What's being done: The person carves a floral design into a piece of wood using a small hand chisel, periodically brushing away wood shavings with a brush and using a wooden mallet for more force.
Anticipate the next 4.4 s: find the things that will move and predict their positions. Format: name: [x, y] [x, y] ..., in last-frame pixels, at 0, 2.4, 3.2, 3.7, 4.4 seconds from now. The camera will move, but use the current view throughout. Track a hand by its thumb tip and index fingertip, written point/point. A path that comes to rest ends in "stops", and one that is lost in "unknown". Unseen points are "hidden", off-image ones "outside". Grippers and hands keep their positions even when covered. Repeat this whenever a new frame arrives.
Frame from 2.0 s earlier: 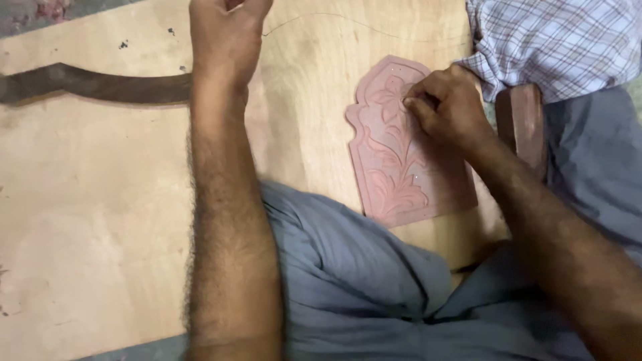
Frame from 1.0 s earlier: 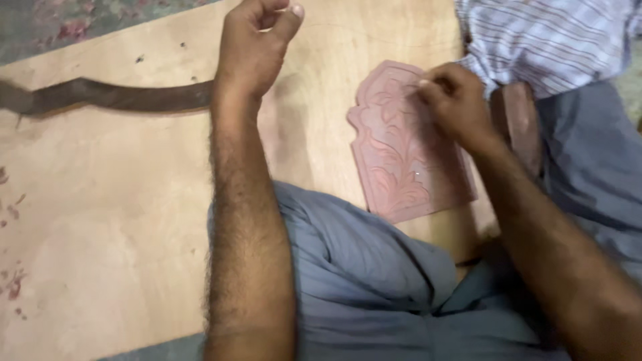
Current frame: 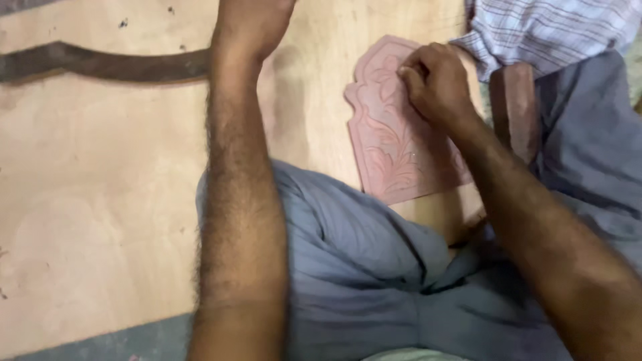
wooden hand brush with red bristles: hidden [510, 74] [337, 45] [403, 56] [455, 115]
left hand: outside [436, 171]/[425, 125] [283, 120]/[279, 83] [324, 111]/[337, 74] [379, 154]/[396, 117]
right hand: [406, 72]/[411, 70] outside outside unknown

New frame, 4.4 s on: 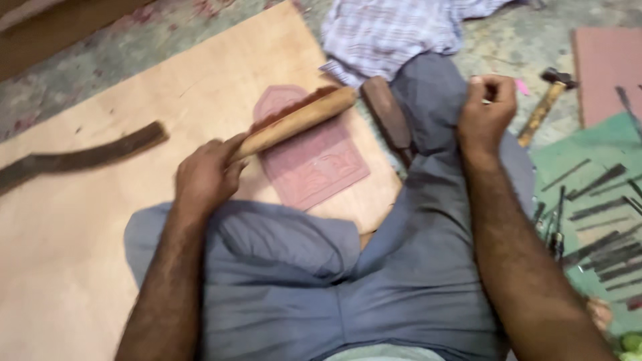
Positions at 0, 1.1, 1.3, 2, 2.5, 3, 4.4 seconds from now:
wooden hand brush with red bristles: [289, 122] [283, 124] [284, 127] [258, 106] [196, 96] [223, 99] [91, 243]
left hand: [245, 163]/[245, 135] [239, 168]/[238, 139] [239, 169]/[240, 140] [225, 156]/[216, 132] [194, 137]/[182, 116] [202, 151]/[194, 131] [130, 294]/[122, 290]

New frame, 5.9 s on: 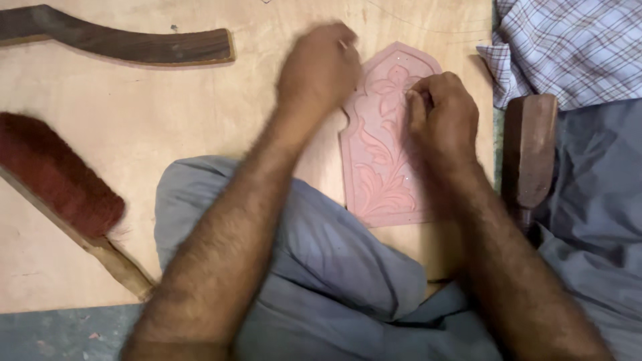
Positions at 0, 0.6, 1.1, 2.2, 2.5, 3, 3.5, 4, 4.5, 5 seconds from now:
small piece of sandpaper: [412, 93] [404, 92] [397, 106] [407, 95] [405, 102] [399, 100] [390, 84] [436, 66] [427, 70] [417, 67]
left hand: [348, 50]/[350, 41] [323, 18]/[323, 22] [340, 39]/[340, 43] [382, 86]/[356, 1] [363, 46]/outside [368, 56]/[344, 16] [376, 96]/[354, 32] [393, 102]/[356, 29] [391, 84]/[362, 15] [300, 16]/[273, 1]
right hand: [412, 96]/[418, 95] [404, 97]/[410, 98] [398, 106]/[402, 104] [407, 98]/[414, 98] [403, 101]/[409, 102] [399, 104]/[404, 105] [399, 88]/[405, 90] [439, 69]/[440, 71] [431, 74]/[433, 63] [420, 71]/[421, 60]

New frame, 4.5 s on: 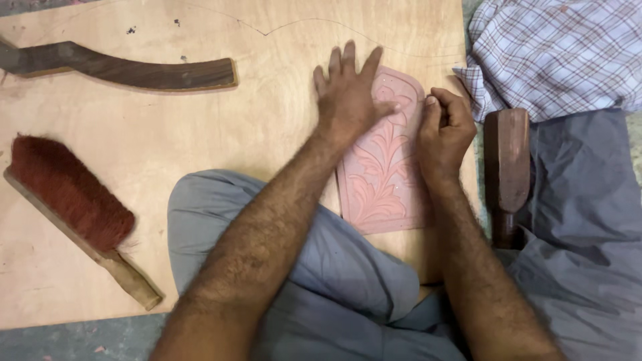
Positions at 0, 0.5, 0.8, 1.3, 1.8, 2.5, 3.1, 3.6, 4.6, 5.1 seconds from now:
small piece of sandpaper: [429, 96] [420, 93] [402, 104] [400, 111] [395, 109] [395, 102] [391, 105] [398, 108] [388, 107] [392, 105]
left hand: [396, 107]/[370, 45] [313, 44]/[288, 30] [312, 44]/[286, 29] [309, 41]/[281, 26] [309, 41]/[283, 27] [308, 38]/[280, 27] [305, 38]/[278, 28] [305, 40]/[280, 34] [304, 43]/[276, 29] [305, 40]/[279, 34]
right hand: [433, 100]/[434, 90] [422, 97]/[424, 87] [409, 105]/[407, 102] [407, 115]/[402, 109] [410, 120]/[397, 104] [407, 108]/[397, 99] [399, 108]/[395, 104] [403, 108]/[399, 103] [402, 113]/[391, 106] [402, 109]/[397, 102]

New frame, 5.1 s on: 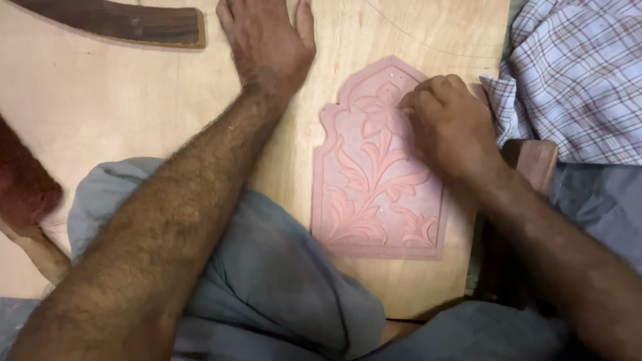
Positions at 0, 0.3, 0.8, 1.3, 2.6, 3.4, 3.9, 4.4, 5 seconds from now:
small piece of sandpaper: [402, 107] [405, 105] [397, 111] [407, 114] [405, 113] [473, 162] [461, 173] [453, 173] [383, 88]
left hand: outside outside [300, 3]/outside [302, 2]/outside [301, 0]/outside [352, 35]/[358, 21] [399, 117]/[413, 92] [323, 60]/[315, 48] [331, 55]/outside
right hand: [414, 116]/[410, 106] [416, 115]/[411, 106] [405, 118]/[400, 109] [414, 121]/[407, 111] [411, 120]/[405, 111] [475, 172]/[476, 154] [466, 184]/[463, 170] [456, 183]/[453, 174] [388, 90]/[385, 84]

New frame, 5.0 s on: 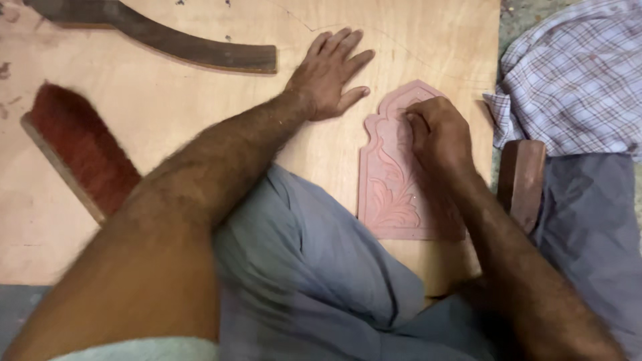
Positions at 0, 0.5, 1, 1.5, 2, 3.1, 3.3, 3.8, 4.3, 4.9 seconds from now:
small piece of sandpaper: [408, 114] [401, 123] [396, 118] [397, 114] [400, 121] [424, 117] [443, 101] [395, 114] [398, 116] [390, 110]
left hand: [366, 91]/[368, 48] [366, 88]/[372, 46] [368, 89]/[373, 47] [364, 89]/[369, 47] [358, 85]/[362, 43] [362, 88]/[367, 47] [361, 89]/[367, 47] [359, 87]/[365, 47] [359, 88]/[364, 47] [351, 88]/[357, 46]
right hand: [412, 116]/[410, 112] [407, 130]/[403, 121] [401, 126]/[398, 119] [406, 123]/[399, 114] [406, 128]/[396, 117] [430, 118]/[431, 115] [444, 105]/[444, 104] [403, 121]/[398, 111] [404, 126]/[401, 118] [399, 125]/[390, 116]

